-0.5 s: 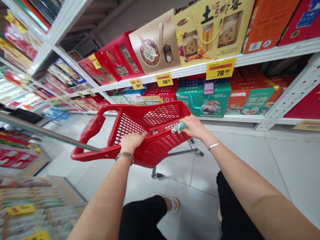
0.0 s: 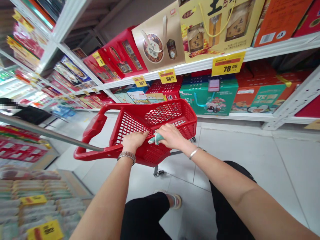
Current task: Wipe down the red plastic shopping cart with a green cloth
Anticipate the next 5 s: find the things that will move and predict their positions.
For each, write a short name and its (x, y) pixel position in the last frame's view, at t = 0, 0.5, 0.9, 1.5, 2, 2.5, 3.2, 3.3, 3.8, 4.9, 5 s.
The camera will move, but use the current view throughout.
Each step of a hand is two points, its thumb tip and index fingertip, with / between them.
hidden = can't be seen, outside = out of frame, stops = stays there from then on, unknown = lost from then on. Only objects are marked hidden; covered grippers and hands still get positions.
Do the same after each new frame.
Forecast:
green cloth: (157, 139) (175, 131) (194, 121) (161, 139) (173, 136) (190, 131) (179, 151) (182, 153) (187, 144) (178, 150) (175, 153)
left hand: (148, 131)/(142, 137) (147, 133)/(141, 138) (149, 131)/(143, 138) (152, 132)/(146, 139) (153, 133)/(148, 139) (151, 132)/(146, 137) (163, 134)/(160, 137) (163, 135)/(160, 138) (166, 134)/(159, 140) (149, 139)/(146, 136) (157, 141)/(153, 137)
right hand: (158, 141)/(158, 135) (176, 134)/(175, 128) (196, 123)/(191, 119) (163, 140)/(158, 131) (174, 136)/(174, 131) (191, 130)/(190, 125) (178, 156)/(174, 146) (182, 155)/(176, 147) (190, 144)/(183, 142) (179, 146)/(176, 147) (176, 148)/(173, 149)

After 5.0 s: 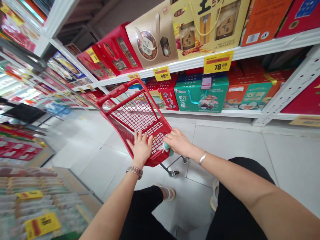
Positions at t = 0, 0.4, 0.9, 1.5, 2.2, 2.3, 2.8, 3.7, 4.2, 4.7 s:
red plastic shopping cart: (140, 125) (147, 124) (156, 120) (165, 122) (179, 118) (180, 116) (181, 114) (180, 112) (180, 112) (185, 112)
green cloth: (166, 147) (164, 161) (172, 140) (162, 148) (204, 103) (198, 107) (169, 138) (179, 129) (196, 114) (214, 104)
left hand: (150, 137)/(147, 133) (147, 145)/(144, 143) (155, 148)/(155, 146) (145, 140)/(148, 136) (157, 134)/(159, 135) (158, 133)/(160, 134) (158, 133)/(159, 135) (165, 131)/(166, 132) (163, 131)/(165, 132) (150, 125)/(152, 127)
right hand: (168, 143)/(165, 144) (162, 155)/(159, 158) (173, 138)/(166, 139) (162, 143)/(156, 144) (212, 104)/(199, 99) (205, 108)/(192, 104) (171, 134)/(165, 134) (183, 125)/(176, 127) (202, 110)/(191, 111) (221, 101)/(210, 100)

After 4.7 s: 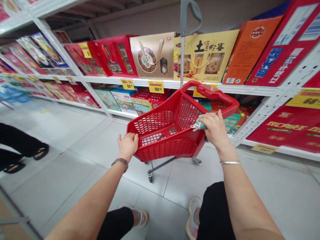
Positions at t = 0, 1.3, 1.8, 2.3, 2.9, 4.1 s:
red plastic shopping cart: (174, 128) (165, 130) (153, 136) (144, 137) (134, 136) (124, 141)
green cloth: (200, 125) (180, 133) (201, 127) (173, 138) (171, 141) (156, 137)
left hand: (136, 135)/(138, 138) (144, 141)/(149, 139) (126, 146)/(133, 145) (147, 135)/(153, 133) (143, 136)/(152, 134) unknown
right hand: (206, 124)/(197, 122) (186, 132)/(177, 130) (204, 125)/(196, 119) (179, 136)/(169, 136) (180, 139)/(163, 135) (166, 139)/(148, 134)

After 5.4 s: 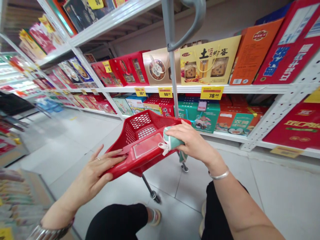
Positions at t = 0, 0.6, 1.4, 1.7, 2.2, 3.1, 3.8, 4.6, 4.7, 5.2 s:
red plastic shopping cart: (147, 140) (156, 131) (163, 128) (162, 131) (159, 133) (154, 140) (155, 143) (159, 143) (159, 144) (164, 142)
green cloth: (173, 141) (161, 148) (169, 137) (170, 139) (166, 139) (191, 132) (188, 125) (189, 134) (190, 136) (156, 155)
left hand: (113, 173)/(126, 158) (143, 133)/(146, 125) (156, 138)/(157, 133) (147, 142)/(150, 140) (141, 146)/(142, 149) (117, 143)/(124, 142) (123, 156)/(130, 155) (128, 163)/(135, 159) (130, 163)/(135, 158) (127, 156)/(132, 151)
right hand: (173, 144)/(163, 137) (166, 149)/(156, 147) (168, 143)/(165, 124) (171, 143)/(167, 133) (164, 146)/(162, 133) (186, 130)/(186, 124) (194, 115)/(197, 112) (191, 131)/(189, 126) (189, 137)/(187, 130) (165, 155)/(151, 150)

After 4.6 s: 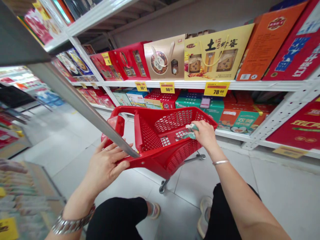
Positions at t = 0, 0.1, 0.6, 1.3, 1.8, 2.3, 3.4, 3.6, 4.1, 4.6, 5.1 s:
red plastic shopping cart: (159, 141) (159, 141) (165, 139) (162, 140) (160, 151) (154, 161) (148, 167) (148, 169) (146, 167) (147, 153) (140, 148)
green cloth: (191, 131) (192, 134) (156, 152) (192, 141) (186, 152) (195, 162) (205, 167) (169, 174) (176, 170) (192, 161) (169, 168)
left hand: (127, 160)/(134, 156) (129, 160)/(135, 155) (126, 153)/(132, 148) (118, 139)/(124, 139) (139, 162)/(135, 149) (150, 161)/(141, 148) (145, 169)/(143, 160) (144, 169)/(142, 162) (138, 168)/(139, 159) (140, 155)/(141, 146) (157, 162)/(159, 153)
right hand: (192, 129)/(190, 124) (190, 134)/(189, 128) (165, 153)/(151, 148) (196, 142)/(188, 138) (194, 155)/(185, 150) (204, 168)/(191, 156) (198, 168)/(199, 157) (173, 174)/(168, 168) (186, 171)/(176, 166) (200, 163)/(193, 159) (179, 175)/(168, 164)

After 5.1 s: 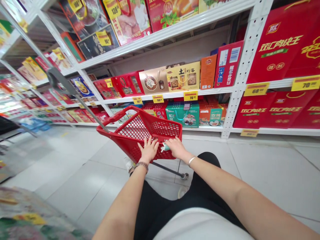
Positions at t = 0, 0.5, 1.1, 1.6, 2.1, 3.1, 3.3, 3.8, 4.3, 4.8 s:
red plastic shopping cart: (144, 135) (145, 136) (149, 131) (149, 131) (151, 133) (150, 138) (150, 138) (153, 139) (158, 143) (159, 141)
green cloth: (166, 147) (178, 141) (166, 148) (170, 145) (165, 153) (160, 157) (160, 156) (150, 174) (173, 134) (166, 147)
left hand: (157, 144)/(157, 140) (165, 143)/(163, 138) (156, 139)/(154, 138) (153, 146)/(155, 147) (155, 148)/(154, 146) (136, 158)/(136, 154) (144, 155)/(142, 152) (141, 163)/(138, 157) (129, 164)/(130, 159) (145, 155)/(144, 151)
right hand: (172, 149)/(165, 145) (182, 142)/(176, 141) (171, 149)/(164, 145) (169, 146)/(168, 142) (168, 150)/(166, 151) (160, 152)/(158, 155) (158, 152)/(158, 155) (150, 170)/(148, 172) (176, 131)/(170, 132) (170, 145)/(163, 145)

